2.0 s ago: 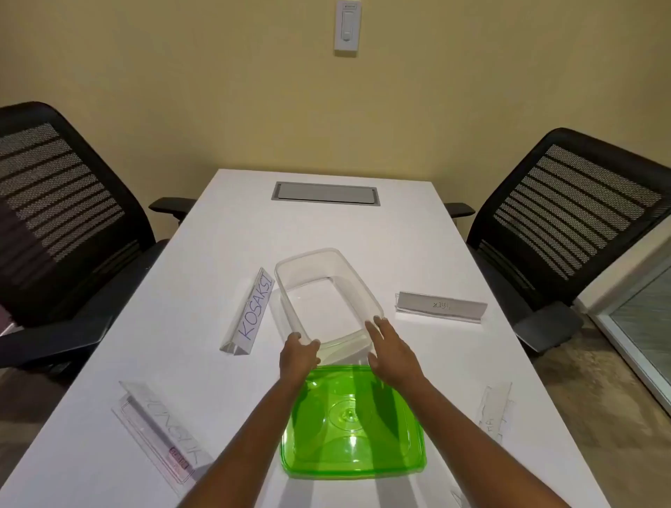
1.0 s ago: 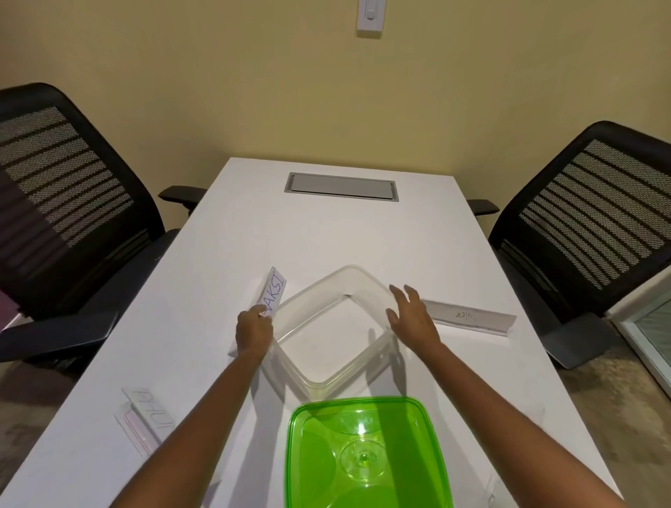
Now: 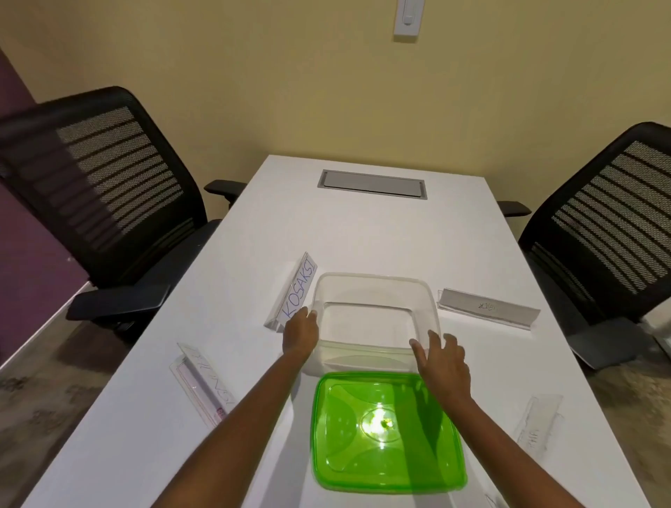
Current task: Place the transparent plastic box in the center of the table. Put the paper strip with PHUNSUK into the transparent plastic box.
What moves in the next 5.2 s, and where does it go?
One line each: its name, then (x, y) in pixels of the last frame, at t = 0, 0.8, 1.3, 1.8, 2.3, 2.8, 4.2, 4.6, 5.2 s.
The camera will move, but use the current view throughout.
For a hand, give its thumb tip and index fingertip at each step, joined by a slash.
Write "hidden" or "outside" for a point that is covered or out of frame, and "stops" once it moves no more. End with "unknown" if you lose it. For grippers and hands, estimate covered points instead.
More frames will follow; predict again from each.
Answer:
PHUNSUK paper name strip: (206, 385) (207, 395) (215, 371) (258, 344) (339, 308) (374, 302) (370, 314) (376, 313) (376, 323)
left hand: (310, 312)/(308, 315) (220, 388)/(196, 387) (230, 394)/(235, 386) (223, 343)/(220, 344) (271, 298)/(276, 287) (327, 286)/(334, 291) (347, 307)/(337, 305) (355, 303)/(345, 294) (451, 371)/(458, 357)
right hand: (415, 342)/(431, 334) (255, 430)/(258, 406) (254, 401)/(250, 416) (315, 352)/(315, 339) (394, 293)/(396, 282) (409, 295)/(412, 300) (393, 315)/(398, 307) (410, 308)/(404, 301) (510, 373)/(493, 363)

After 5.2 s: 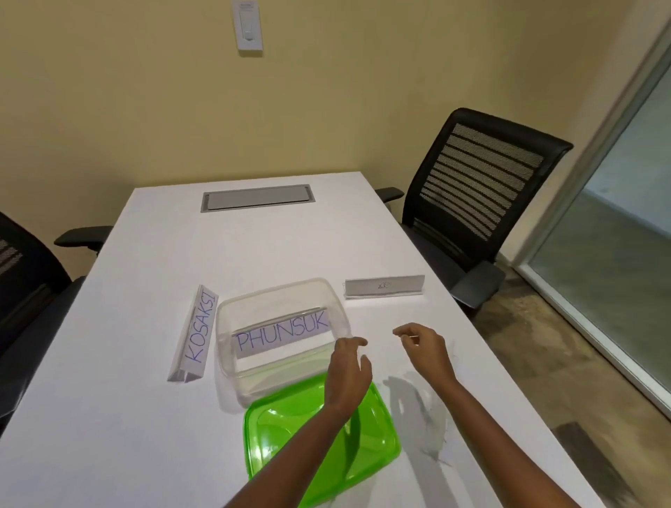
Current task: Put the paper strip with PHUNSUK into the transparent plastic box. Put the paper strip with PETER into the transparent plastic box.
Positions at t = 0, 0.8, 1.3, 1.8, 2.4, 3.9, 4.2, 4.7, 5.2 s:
PETER paper name strip: (440, 414) (444, 395) (438, 363) (400, 330) (389, 319) (285, 322) (280, 330) (287, 347) (289, 354)
left hand: (362, 355)/(366, 340) (430, 422)/(433, 411) (424, 390)/(430, 401) (372, 360)/(361, 331) (402, 367)/(384, 344) (222, 338)/(216, 318) (227, 334)/(231, 323) (239, 344)/(239, 344) (242, 353)/(240, 346)
right hand: (409, 338)/(396, 334) (447, 414)/(452, 427) (432, 385)/(425, 377) (427, 323)/(415, 324) (378, 340)/(373, 325) (312, 320)/(309, 296) (311, 332)/(303, 309) (322, 346)/(308, 326) (323, 348)/(303, 337)

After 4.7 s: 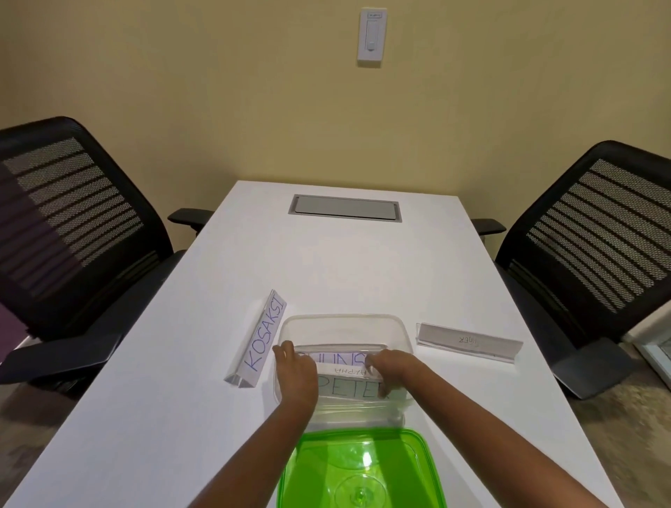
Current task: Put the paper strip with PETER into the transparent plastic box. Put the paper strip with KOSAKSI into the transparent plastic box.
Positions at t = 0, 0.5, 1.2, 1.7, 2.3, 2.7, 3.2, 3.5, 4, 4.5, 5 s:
KOSAKSI paper name strip: (259, 338) (259, 338) (263, 336) (262, 336) (251, 342) (238, 307) (283, 327) (310, 344) (356, 341) (350, 350) (343, 358)
left hand: (296, 367)/(296, 365) (298, 376)/(296, 366) (242, 360)/(241, 351) (240, 372)/(250, 369) (196, 343)/(207, 348) (165, 318)/(178, 318) (205, 317)/(206, 310) (248, 355)/(245, 332) (300, 339)/(297, 324) (309, 343)/(302, 338) (308, 351)/(303, 348)
right hand: (382, 395)/(370, 365) (382, 396)/(362, 374) (296, 345)/(287, 339) (234, 389)/(240, 358) (233, 372)/(236, 344) (271, 317)/(283, 284) (331, 318)/(342, 294) (359, 337)/(362, 324) (415, 336)/(409, 323) (387, 345)/(390, 332) (380, 356)/(381, 347)

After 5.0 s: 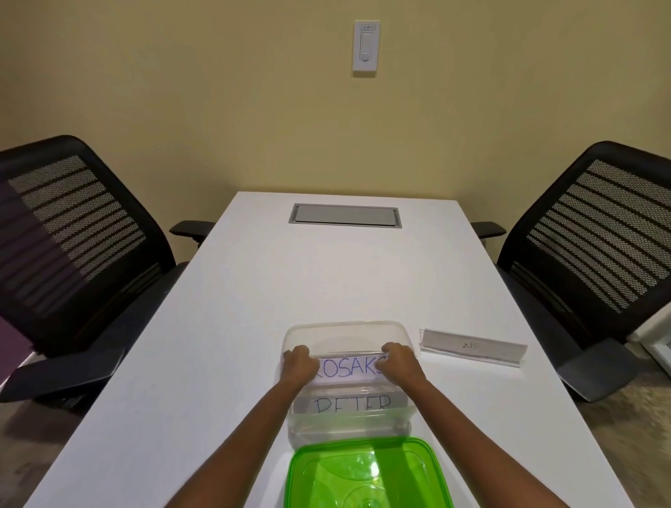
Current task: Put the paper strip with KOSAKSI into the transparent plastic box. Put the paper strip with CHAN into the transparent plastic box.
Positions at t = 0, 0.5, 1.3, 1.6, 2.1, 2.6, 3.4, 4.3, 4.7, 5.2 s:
CHAN paper name strip: (473, 347) (473, 347) (473, 347) (473, 347) (479, 347) (504, 346) (450, 345) (349, 377) (351, 399) (350, 399)
left hand: (312, 360)/(307, 357) (339, 360)/(330, 345) (451, 368)/(445, 346) (462, 355)/(443, 347) (439, 335)/(429, 331) (452, 324)/(446, 311) (386, 320)/(392, 312) (279, 373)/(289, 357) (284, 382)/(292, 378) (293, 384)/(290, 385)
right hand: (384, 363)/(384, 355) (386, 359)/(382, 348) (504, 372)/(489, 364) (532, 369)/(524, 357) (526, 356)/(518, 351) (560, 343)/(551, 348) (507, 342)/(499, 345) (405, 366)/(399, 353) (411, 374)/(402, 366) (400, 384)/(394, 375)

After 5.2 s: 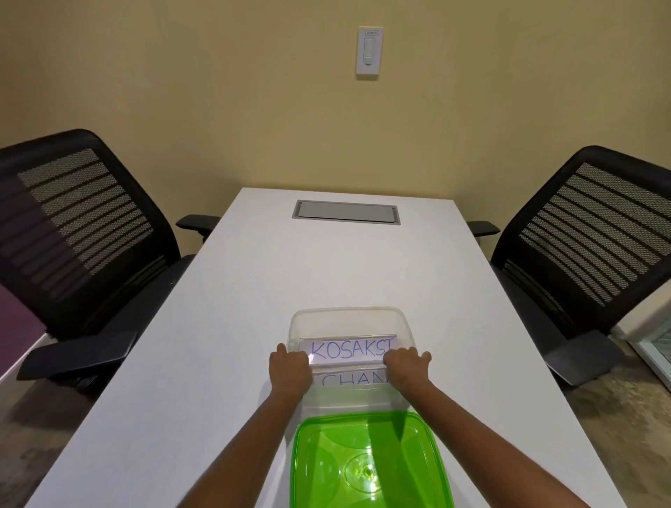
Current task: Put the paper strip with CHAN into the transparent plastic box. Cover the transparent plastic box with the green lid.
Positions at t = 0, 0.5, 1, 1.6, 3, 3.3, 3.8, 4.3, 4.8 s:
green plastic lid: (367, 471) (367, 471) (367, 471) (367, 464) (383, 320) (363, 312) (350, 334) stops
left hand: (300, 362)/(296, 363) (309, 347)/(309, 336) (290, 399)/(270, 384) (300, 465)/(293, 459) (298, 323)/(325, 362) (301, 338)/(295, 352) (291, 353)/(286, 361) (295, 360)/(291, 359) (300, 370)/(290, 372)
right hand: (398, 363)/(392, 356) (403, 352)/(392, 345) (446, 414)/(440, 396) (435, 461)/(444, 452) (461, 326)/(460, 325) (431, 308)/(435, 306) (408, 331)/(425, 346) (409, 339)/(414, 337) (410, 357)/(413, 372)

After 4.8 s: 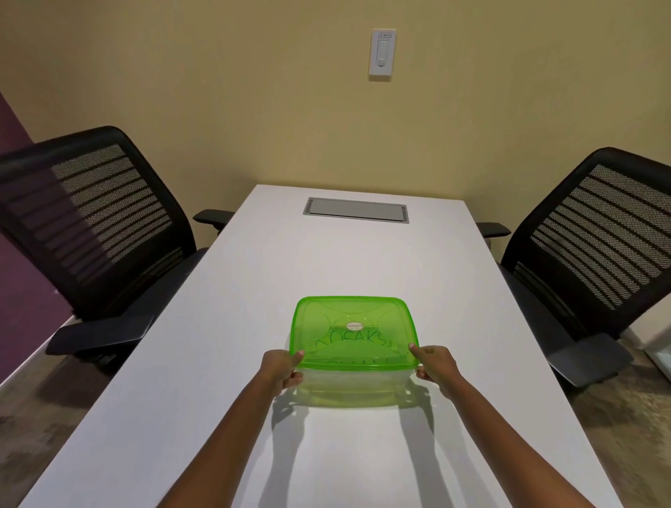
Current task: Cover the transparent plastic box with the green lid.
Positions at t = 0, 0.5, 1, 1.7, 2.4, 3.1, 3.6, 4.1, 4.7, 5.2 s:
left hand: (303, 354)/(294, 356) (298, 362)/(292, 357) (299, 363)/(293, 359) (294, 343)/(295, 344) (306, 303)/(301, 311) (306, 303)/(301, 311) (291, 315)/(288, 329) (291, 330)/(284, 350) (310, 333)/(292, 318) (349, 356)/(339, 328)
right hand: (410, 347)/(412, 362) (409, 347)/(414, 363) (409, 347)/(415, 363) (414, 346)/(419, 358) (400, 304)/(399, 324) (401, 308)/(408, 315) (412, 322)/(414, 339) (417, 334)/(421, 356) (404, 334)/(414, 324) (358, 354)/(372, 330)

